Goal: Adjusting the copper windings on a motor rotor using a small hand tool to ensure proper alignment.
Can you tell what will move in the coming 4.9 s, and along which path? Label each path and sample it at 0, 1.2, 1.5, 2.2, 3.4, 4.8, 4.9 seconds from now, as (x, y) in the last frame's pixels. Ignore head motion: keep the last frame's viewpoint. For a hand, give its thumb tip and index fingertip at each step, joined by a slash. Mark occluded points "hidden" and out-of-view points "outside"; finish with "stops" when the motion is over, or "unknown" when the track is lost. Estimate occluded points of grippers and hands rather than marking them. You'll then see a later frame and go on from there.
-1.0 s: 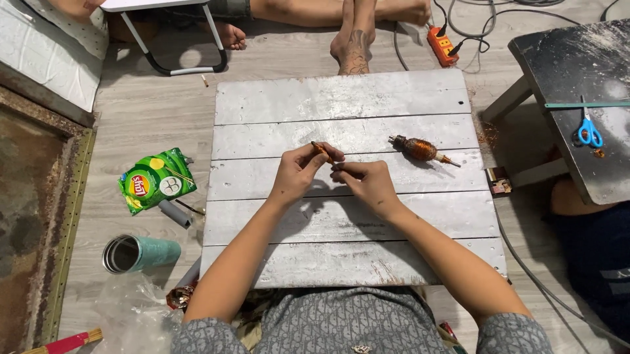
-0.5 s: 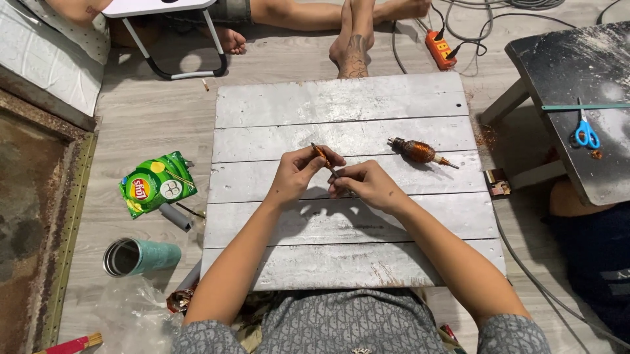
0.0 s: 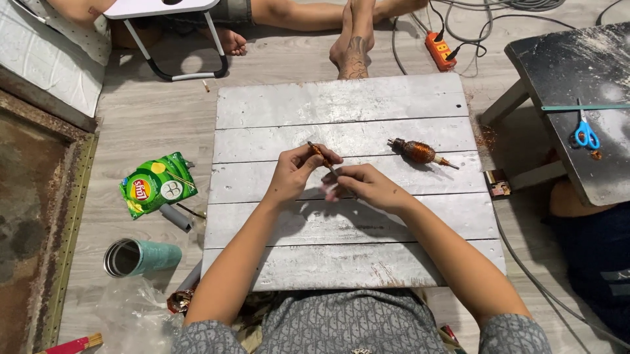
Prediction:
right hand: (335, 177)/(324, 182) (342, 178)/(332, 180) (341, 182)/(336, 182) (337, 185)/(340, 174) (334, 180)/(325, 190) (330, 188)/(326, 181) (332, 187)/(330, 180)

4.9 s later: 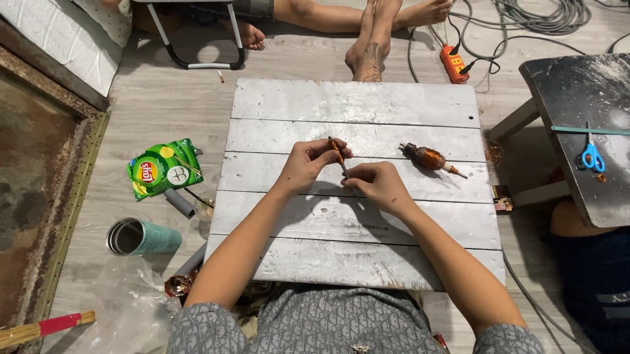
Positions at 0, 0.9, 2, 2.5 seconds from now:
thin metal rod wound with copper wire: (341, 159) (349, 159) (348, 164) (348, 172)
left hand: (340, 152)/(346, 144) (341, 162)/(345, 153) (341, 164)/(345, 163) (341, 168)/(348, 175)
right hand: (347, 185)/(345, 177) (368, 163)/(361, 158) (371, 167)/(358, 160) (362, 165)/(358, 167)

